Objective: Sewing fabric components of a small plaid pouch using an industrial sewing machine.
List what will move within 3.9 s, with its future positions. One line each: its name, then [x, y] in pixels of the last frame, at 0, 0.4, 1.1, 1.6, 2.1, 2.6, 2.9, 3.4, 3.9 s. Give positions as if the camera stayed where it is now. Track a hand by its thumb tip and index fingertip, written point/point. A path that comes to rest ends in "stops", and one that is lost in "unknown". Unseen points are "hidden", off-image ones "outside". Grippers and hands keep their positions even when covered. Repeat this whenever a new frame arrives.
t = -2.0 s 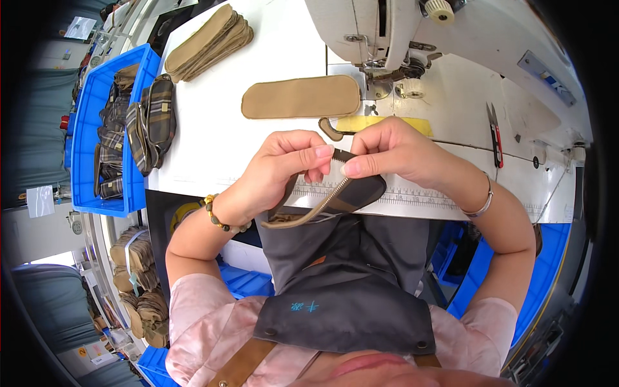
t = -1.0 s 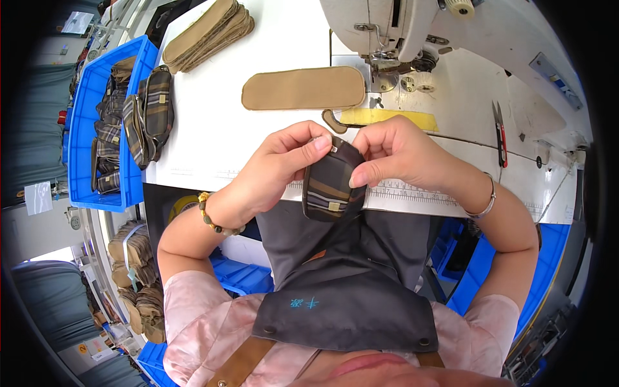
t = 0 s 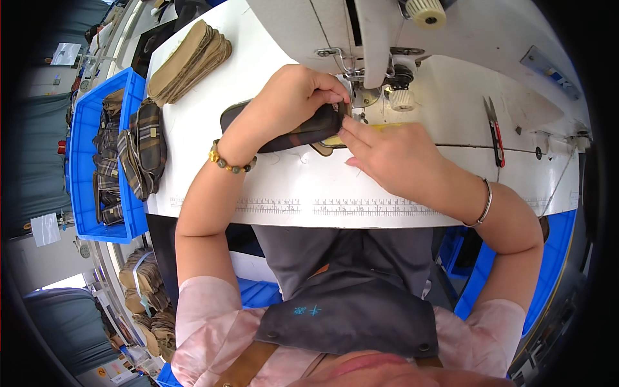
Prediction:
dark plaid zippered pouch: [288, 134] [294, 139] [296, 142] [298, 146] [298, 147] [300, 145] [301, 127] [306, 119] [306, 118]
tan oval fabric panel: [278, 110] [257, 112] [252, 110] [252, 110] [252, 109] [254, 109] [257, 98] [257, 92] [255, 91]
left hand: [338, 99]/[344, 98] [340, 98]/[343, 94] [344, 102]/[347, 100] [344, 102]/[346, 99] [343, 104]/[343, 99] [346, 101]/[338, 96] [339, 82]/[341, 72] [338, 72]/[343, 65] [337, 70]/[344, 61]
right hand: [355, 161]/[354, 137] [364, 166]/[365, 154] [368, 148]/[368, 143] [372, 153]/[360, 133] [372, 154]/[360, 134] [372, 153]/[359, 128] [373, 129]/[376, 128] [376, 126]/[376, 122] [380, 127]/[376, 118]

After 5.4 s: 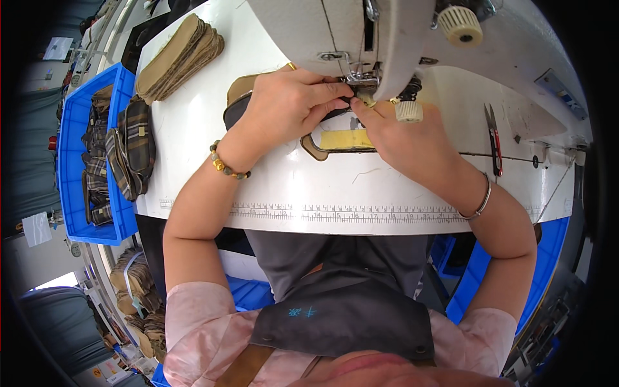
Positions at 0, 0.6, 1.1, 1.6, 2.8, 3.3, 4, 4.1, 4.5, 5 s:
dark plaid zippered pouch: [288, 104] [288, 107] [289, 107] [291, 115] [293, 138] [294, 137] [296, 139] [297, 139] [295, 140] [295, 132]
tan oval fabric panel: [243, 87] [243, 88] [242, 90] [239, 100] hidden hidden hidden hidden hidden hidden
left hand: [338, 103]/[344, 94] [335, 100]/[343, 93] [340, 99]/[344, 90] [337, 95]/[341, 87] [342, 101]/[335, 81] [337, 98]/[336, 84] [342, 98]/[337, 80] [342, 98]/[337, 79] [344, 98]/[339, 78] [342, 96]/[337, 72]
right hand: [380, 125]/[365, 104] [379, 131]/[362, 107] [378, 126]/[367, 108] [370, 126]/[371, 121] [375, 126]/[359, 102] [378, 134]/[369, 119] [374, 138]/[355, 111] [372, 137]/[355, 112] [372, 136]/[353, 108] [370, 136]/[350, 104]

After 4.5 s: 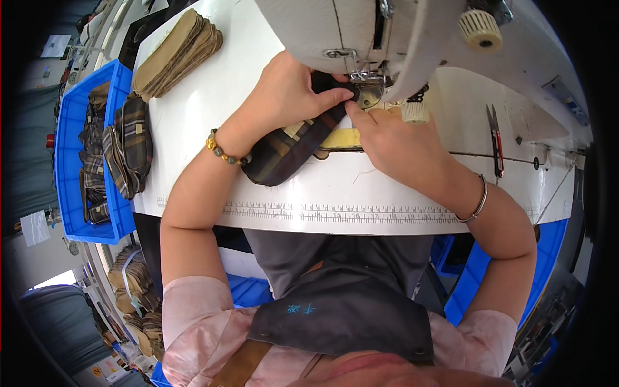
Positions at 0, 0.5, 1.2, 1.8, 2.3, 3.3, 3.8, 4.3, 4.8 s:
dark plaid zippered pouch: [295, 138] [294, 130] [317, 144] [325, 149] [325, 150] [332, 147] [327, 121] [325, 129] [326, 128]
tan oval fabric panel: hidden hidden [273, 160] [293, 170] [291, 175] [304, 183] [330, 197] [295, 125] [297, 125]
left hand: [345, 96]/[340, 75] [342, 93]/[338, 69] [339, 89]/[332, 74] [333, 91]/[325, 83] [339, 91]/[326, 83] [325, 122]/[348, 96] [311, 190]/[343, 143] [321, 185]/[346, 152] [327, 186]/[351, 153]
right hand: [372, 134]/[354, 105] [371, 134]/[351, 101] [372, 132]/[373, 128] [361, 162]/[363, 148] [360, 175]/[366, 166] [368, 165]/[374, 160] [361, 182]/[363, 171] [359, 200]/[362, 192] [357, 206]/[360, 190]

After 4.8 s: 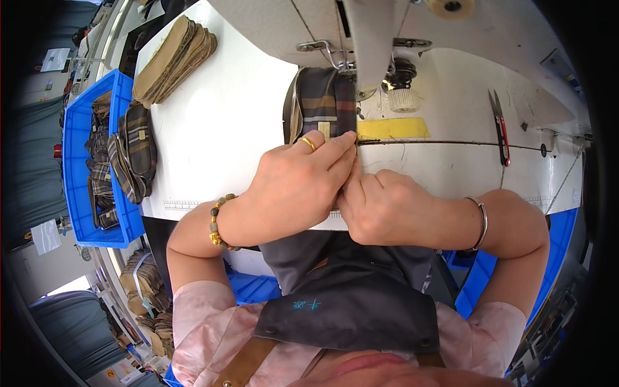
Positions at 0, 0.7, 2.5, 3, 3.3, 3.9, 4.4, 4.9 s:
dark plaid zippered pouch: [324, 124] [319, 86] [330, 90] [331, 86] [326, 85] [326, 94] [331, 86] [331, 85]
tan oval fabric panel: [294, 122] hidden [333, 130] [331, 124] [339, 132] [345, 135] hidden hidden
left hand: [328, 182]/[350, 147] [343, 131]/[352, 110] [314, 114]/[331, 92] [300, 100]/[317, 83] [314, 115]/[331, 99] [335, 133]/[331, 107] [337, 128]/[344, 114] [337, 127]/[343, 118]
right hand: [360, 201]/[362, 184] [361, 171]/[362, 151] [368, 120]/[372, 120] [365, 111]/[368, 110] [364, 112]/[370, 114] [357, 119]/[371, 121] [368, 139]/[373, 137] [363, 155]/[370, 155]

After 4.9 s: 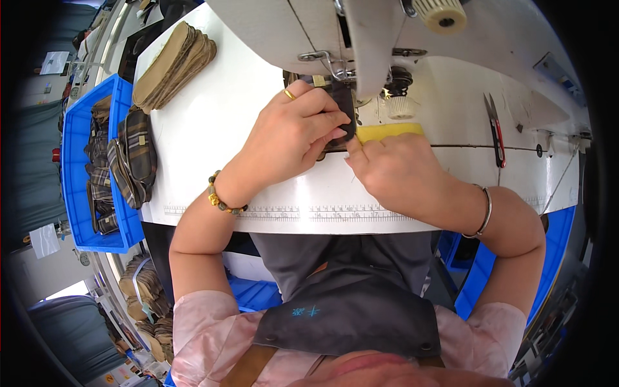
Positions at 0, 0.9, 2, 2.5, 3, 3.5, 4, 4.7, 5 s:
left hand: [335, 133]/[341, 124] [325, 111]/[340, 103] [335, 98]/[339, 87] stops
right hand: [361, 160]/[368, 160] [359, 140]/[353, 123] [371, 118]/[358, 104] [364, 115]/[361, 114] [371, 112]/[369, 111] [373, 110]/[371, 108] [369, 112]/[365, 110] [371, 130]/[367, 120] [369, 139]/[371, 131]

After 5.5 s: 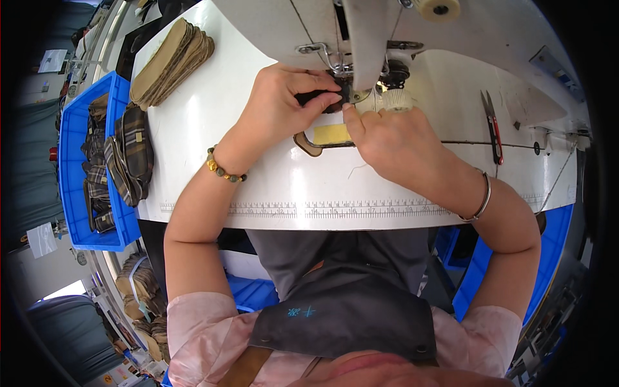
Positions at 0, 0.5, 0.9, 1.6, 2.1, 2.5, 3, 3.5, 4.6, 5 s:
dark plaid zippered pouch: [315, 93] [310, 83] [309, 80] [295, 80] [290, 79] [282, 85] [269, 83] [267, 82] [270, 81] [271, 91]
left hand: [331, 98]/[332, 87] [326, 84]/[331, 74] [326, 81]/[330, 69] [326, 86]/[320, 77] [328, 84]/[322, 69] [323, 117]/[319, 91] [319, 98]/[330, 82] [319, 103]/[331, 90] [302, 100]/[328, 87] [317, 123]/[336, 94]
right hand: [365, 133]/[369, 129] [364, 120]/[365, 119] [366, 118]/[367, 118] [367, 126]/[371, 126] [366, 122]/[367, 121] [360, 133]/[360, 127] [359, 132]/[357, 126] [358, 134]/[356, 129] [360, 133]/[356, 124] [368, 132]/[366, 131]

